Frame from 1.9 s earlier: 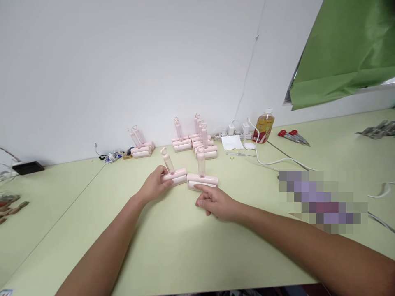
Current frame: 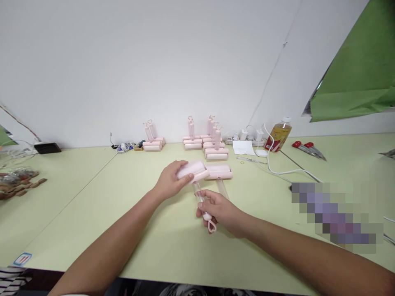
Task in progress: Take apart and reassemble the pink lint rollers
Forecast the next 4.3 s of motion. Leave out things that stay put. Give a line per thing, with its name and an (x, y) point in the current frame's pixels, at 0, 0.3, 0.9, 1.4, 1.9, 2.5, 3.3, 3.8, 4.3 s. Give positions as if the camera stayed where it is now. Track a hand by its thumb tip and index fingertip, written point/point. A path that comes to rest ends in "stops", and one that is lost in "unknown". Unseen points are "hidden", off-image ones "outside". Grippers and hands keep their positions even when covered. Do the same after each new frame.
pink lint roller frame: (197, 176) (194, 188) (187, 200) (199, 184) (197, 196) (198, 197) (199, 191) (202, 201) (203, 208)
translucent roller cover: (191, 169) (189, 178) (180, 172) stops
white adhesive roll: hidden hidden (182, 193) (195, 176) (198, 186) (199, 186) (187, 166) (176, 186) (176, 186)
clear roller handle: (201, 197) (203, 205) (200, 216) (203, 207) (189, 217) (188, 216) (194, 212) (221, 217) (223, 221)
pink heart-shaped handle cap: (210, 224) (217, 235) (222, 244) (211, 233) (184, 245) (181, 243) (189, 239) (240, 236) (244, 238)
left hand: (190, 174)/(188, 164) (186, 181)/(189, 177) (175, 179)/(175, 168) (194, 182)/(192, 176) (192, 183)/(193, 183) (193, 180)/(193, 183) (183, 171)/(179, 167) (179, 182)/(175, 180) (201, 193)/(194, 202)
right hand: (196, 204)/(195, 198) (198, 212)/(198, 208) (198, 226)/(199, 222) (200, 207)/(198, 201) (207, 194)/(215, 188) (205, 192)/(217, 192) (204, 195)/(207, 186) (210, 184)/(209, 178) (210, 190)/(203, 184)

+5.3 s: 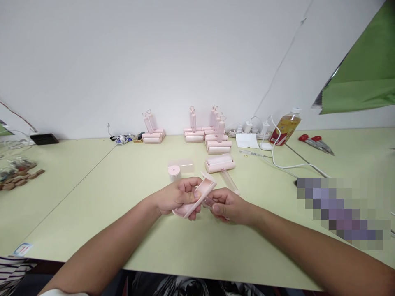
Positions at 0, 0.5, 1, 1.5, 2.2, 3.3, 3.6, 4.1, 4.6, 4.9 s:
pink lint roller frame: (198, 197) (141, 153) (184, 169) (184, 171) (180, 171) stops
white adhesive roll: (175, 173) (175, 173) (175, 173) (175, 173) (180, 179) (176, 170) (178, 172) (172, 163) (183, 169) (190, 152)
clear roller handle: (211, 203) (204, 193) (202, 193) (202, 189) (206, 192) stops
round pink end cap: hidden hidden hidden hidden (192, 190) (187, 176) (190, 178) (188, 182) (179, 184) (179, 184)
round pink end cap: (174, 170) (174, 170) (174, 170) (174, 170) (169, 168) (158, 165) (161, 167) (154, 161) hidden hidden
left hand: (204, 194)/(202, 194) (147, 148)/(146, 149) (179, 170)/(177, 170) (180, 171)/(181, 156) (180, 173)/(170, 165) (173, 164)/(164, 160) (175, 167)/(166, 162) (167, 157)/(158, 157) (175, 157)/(175, 166) (180, 171)/(177, 172)
right hand: (212, 207)/(205, 211) (205, 199)/(206, 202) (203, 200)/(204, 202) (203, 201)/(197, 193) (205, 196)/(202, 181) (190, 176)/(183, 166) (191, 178)/(184, 171) (193, 181)/(188, 174) (192, 172)/(193, 163) (198, 149)/(202, 140)

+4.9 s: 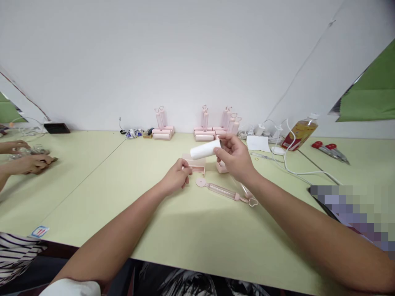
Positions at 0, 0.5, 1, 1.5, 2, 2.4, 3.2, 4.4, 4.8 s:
pink lint roller frame: (222, 169) (222, 169) (222, 169) (222, 169) (222, 169) (222, 169) (222, 169) (222, 169) (230, 167)
white adhesive roll: (206, 150) (174, 150) stops
clear roller handle: (221, 191) (221, 191) (220, 190) (219, 190) (219, 189) (214, 200) (211, 193) (167, 153) (168, 153)
pink heart-shaped handle cap: (246, 200) hidden hidden hidden hidden hidden (220, 192) (196, 174) (196, 174)
left hand: (191, 168)/(188, 169) (188, 178)/(187, 178) (188, 177)/(187, 174) (181, 177)/(180, 178) (188, 178)/(188, 181) (213, 194)/(212, 195) (216, 191)/(212, 198) (173, 159)/(169, 147) (175, 161)/(169, 146)
right hand: (214, 148)/(217, 139) (173, 150)/(169, 145) (205, 185)/(201, 185) (197, 177)/(196, 178) (232, 197)/(234, 196) (218, 200)/(214, 202) (222, 183)/(224, 191) (219, 166)/(219, 167) (232, 177)/(241, 181)

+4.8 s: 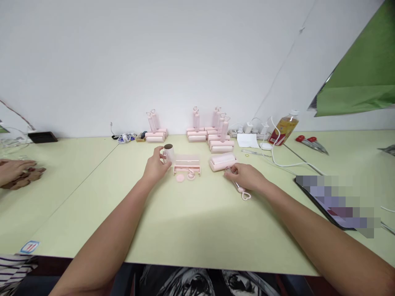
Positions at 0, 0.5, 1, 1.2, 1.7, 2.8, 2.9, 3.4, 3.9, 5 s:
pink lint roller frame: (223, 165) (231, 159) (254, 145) (254, 146) (258, 144) (253, 146) (246, 151) (222, 180) (222, 182) (220, 187)
translucent roller cover: (222, 160) (222, 153) (221, 154) (225, 155) (232, 146) (216, 159) stops
white adhesive roll: hidden hidden (246, 140) (247, 140) (254, 137) (244, 140) (230, 146) (209, 173) (212, 174) (220, 169)
clear roller handle: (235, 178) (236, 168) (251, 156) (251, 157) (251, 163) (244, 162) (236, 166) (215, 204) (214, 209) (209, 211)
pink heart-shaped handle cap: (244, 194) (253, 189) (262, 183) (266, 180) (260, 179) (258, 183) (254, 189) (228, 229) (222, 234) (212, 239)
left hand: (170, 162)/(164, 148) (215, 155)/(208, 145) (217, 160)/(216, 154) (217, 161)/(218, 154) (226, 149)/(227, 141) (217, 161)/(215, 146) (214, 150)/(213, 141) (207, 179)/(206, 171) (210, 177)/(207, 172) (208, 174)/(209, 174)
right hand: (226, 175)/(234, 177) (232, 171)/(237, 170) (249, 158)/(254, 160) (247, 158)/(253, 161) (243, 154)/(250, 158) (239, 158)/(245, 161) (232, 166)/(238, 166) (222, 176)/(222, 168) (222, 177)/(229, 173) (229, 164)/(227, 160)

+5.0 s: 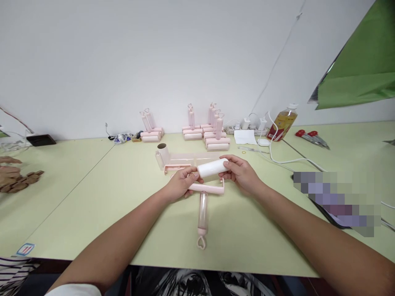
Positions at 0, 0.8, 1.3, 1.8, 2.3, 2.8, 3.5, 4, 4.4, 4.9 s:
pink lint roller frame: (206, 188) (203, 192) (202, 195) (201, 194) (201, 191) (202, 194) (203, 192) (202, 170) (203, 197) (207, 194)
white adhesive roll: (212, 168) (213, 177) (212, 182) (214, 180) (216, 171) (239, 157) (234, 154) stops
clear roller handle: (203, 210) (200, 214) (195, 216) (197, 215) (199, 213) (200, 216) (200, 214) (211, 184) (215, 195) (220, 194)
pink heart-shaped handle cap: (202, 240) (196, 244) (191, 245) (193, 244) (198, 243) (198, 245) (200, 245) (229, 205) hidden hidden
round pink end cap: hidden hidden (196, 183) (197, 183) (198, 182) (205, 178) stops
left hand: (201, 173)/(203, 173) (200, 178)/(204, 177) (197, 183)/(201, 182) (197, 182)/(201, 179) (197, 183)/(198, 175) (195, 186)/(200, 181) (197, 183)/(200, 179) (194, 166)/(198, 167) (206, 197)/(209, 198) (211, 199)/(207, 202)
right hand: (223, 162)/(221, 159) (226, 172)/(223, 169) (223, 178)/(219, 174) (228, 183)/(217, 174) (225, 175)/(218, 173) (244, 149)/(243, 148) (243, 147)/(243, 147) (211, 189)/(207, 185) (221, 203)/(214, 207) (221, 202)/(213, 206)

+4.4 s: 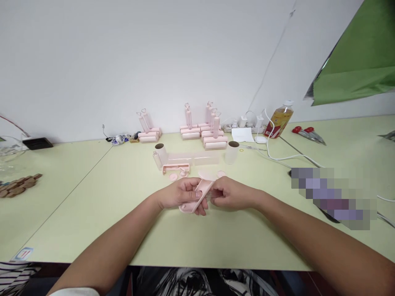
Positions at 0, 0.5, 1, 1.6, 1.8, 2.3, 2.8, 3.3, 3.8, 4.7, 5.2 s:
pink lint roller frame: (200, 196) (204, 193) (194, 169) (210, 167) (211, 168) (208, 167) stops
clear roller handle: (213, 194) (218, 193) (213, 196) (208, 199) (206, 197) (205, 188) (200, 184) (202, 192) (182, 189) (240, 158) (235, 157)
pink heart-shaped handle cap: hidden hidden hidden hidden hidden hidden (215, 183) (210, 188) (200, 172) stops
left hand: (204, 196)/(207, 197) (208, 198)/(205, 201) (200, 167)/(196, 171) (205, 164)/(204, 164) (207, 165)/(204, 164) (208, 161)/(204, 166) (193, 184)/(190, 188) (207, 189)/(199, 195) (189, 168)/(192, 170) (204, 180)/(203, 184) (206, 189)/(205, 193)

